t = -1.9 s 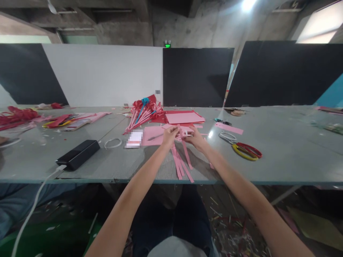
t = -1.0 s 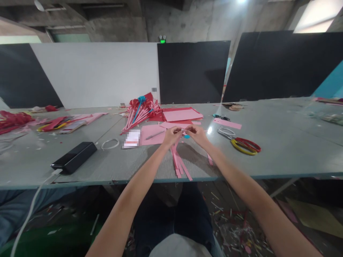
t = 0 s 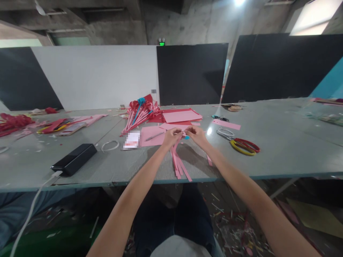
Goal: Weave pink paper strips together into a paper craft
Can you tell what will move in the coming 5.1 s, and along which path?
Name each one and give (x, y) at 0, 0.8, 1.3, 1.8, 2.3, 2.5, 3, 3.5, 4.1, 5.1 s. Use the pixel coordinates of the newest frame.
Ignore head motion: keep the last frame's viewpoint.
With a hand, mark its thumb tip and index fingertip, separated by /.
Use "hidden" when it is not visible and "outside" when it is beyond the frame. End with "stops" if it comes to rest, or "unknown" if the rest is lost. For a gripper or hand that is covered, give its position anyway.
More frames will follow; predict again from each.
pink paper strip: (210, 161) (210, 161) (210, 161) (210, 161) (208, 150) (206, 151) (191, 158) (180, 159) stops
left hand: (184, 132)/(183, 133) (181, 135)/(181, 138) (178, 135)/(179, 138) (170, 133)/(171, 135) (163, 134)/(167, 132) (169, 131)/(171, 131) (183, 134)/(184, 136) (181, 135)/(183, 135) (182, 137)/(184, 138) (183, 138)/(184, 139)
right hand: (185, 131)/(186, 133) (184, 135)/(181, 135) (183, 135)/(182, 138) (204, 132)/(202, 122) (203, 138)/(201, 125) (195, 135)/(198, 118) (183, 137)/(185, 122) (185, 135)/(184, 123) (185, 135)/(184, 127) (185, 136)/(183, 127)

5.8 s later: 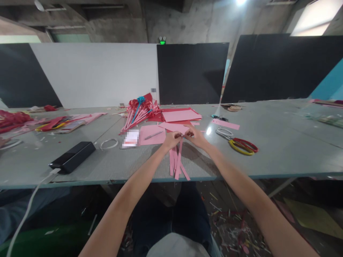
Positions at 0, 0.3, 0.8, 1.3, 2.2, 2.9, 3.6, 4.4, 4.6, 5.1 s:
pink paper strip: (179, 158) (179, 158) (181, 158) (184, 158) (185, 161) (187, 163) stops
left hand: (181, 137)/(183, 138) (181, 137)/(183, 138) (180, 135)/(183, 137) (180, 138)/(182, 139) (178, 135)/(178, 139) (180, 140)/(182, 140) (179, 139)/(181, 140) (178, 130)/(182, 133) (175, 129)/(176, 130) (168, 127)/(167, 126)
right hand: (184, 136)/(182, 127) (184, 135)/(182, 127) (183, 135)/(183, 125) (185, 137)/(181, 127) (192, 125)/(193, 121) (203, 131)/(202, 119) (197, 137)/(197, 123) unknown

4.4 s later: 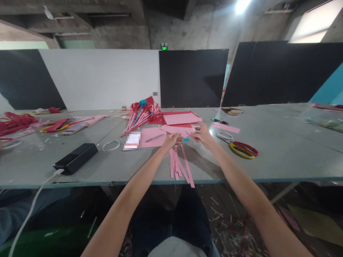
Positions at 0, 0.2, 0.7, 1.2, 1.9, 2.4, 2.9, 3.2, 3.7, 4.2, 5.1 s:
left hand: (179, 133)/(183, 136) (176, 132)/(177, 133) (170, 130)/(169, 128) (181, 137)/(183, 139) (182, 140)/(185, 141) (182, 140)/(185, 143) (183, 141)/(184, 144) (181, 140)/(182, 141) (181, 140)/(182, 141) (181, 140)/(182, 142) (177, 135)/(179, 138)

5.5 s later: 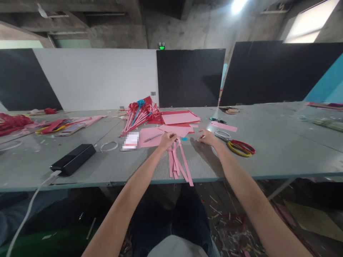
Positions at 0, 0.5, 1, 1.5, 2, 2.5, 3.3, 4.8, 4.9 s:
pink paper strip: hidden hidden hidden (179, 152) (194, 158) (199, 156) (199, 154) stops
right hand: (199, 141)/(198, 132) (201, 139)/(199, 136) (202, 138)/(199, 136) (180, 137)/(178, 137) (180, 135)/(181, 135) (183, 135)/(183, 135) (184, 138)/(182, 133) stops

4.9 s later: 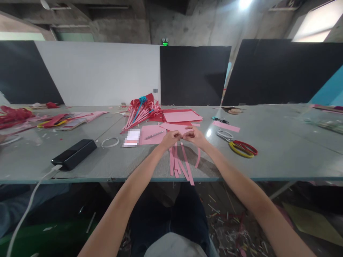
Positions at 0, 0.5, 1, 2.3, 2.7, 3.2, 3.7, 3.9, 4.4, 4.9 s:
pink paper strip: (199, 152) (199, 151) (198, 153) (198, 152) (200, 152) (202, 153) (201, 152) (202, 152) (202, 152) (199, 144)
left hand: (182, 136)/(181, 139) (181, 134)/(182, 138) (182, 136)/(182, 138) (180, 137)/(179, 140) (168, 128)/(169, 134) (173, 135)/(178, 131) (178, 138)/(184, 136) (182, 139)/(185, 136) (182, 138)/(182, 137) (178, 134)/(177, 139)
right hand: (183, 138)/(185, 130) (185, 136)/(186, 130) (184, 136)/(185, 131) (184, 137)/(184, 133) (185, 136)/(185, 133) (186, 135)/(185, 132) (186, 137)/(184, 132) (186, 138)/(185, 132) (186, 143)/(183, 137) (187, 136)/(185, 133)

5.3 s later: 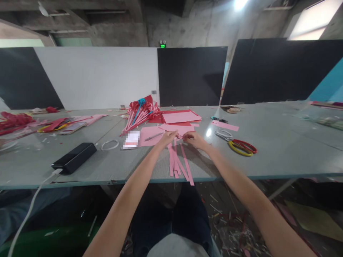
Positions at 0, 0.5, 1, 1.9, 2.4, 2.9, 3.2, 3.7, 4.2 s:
right hand: (184, 139)/(182, 140) (182, 139)/(181, 139) (183, 138)/(183, 140) (187, 132)/(185, 130) (189, 131)/(187, 129) (187, 134)/(187, 135) (183, 137)/(184, 138) (179, 140)/(183, 138) (180, 139)/(186, 136)

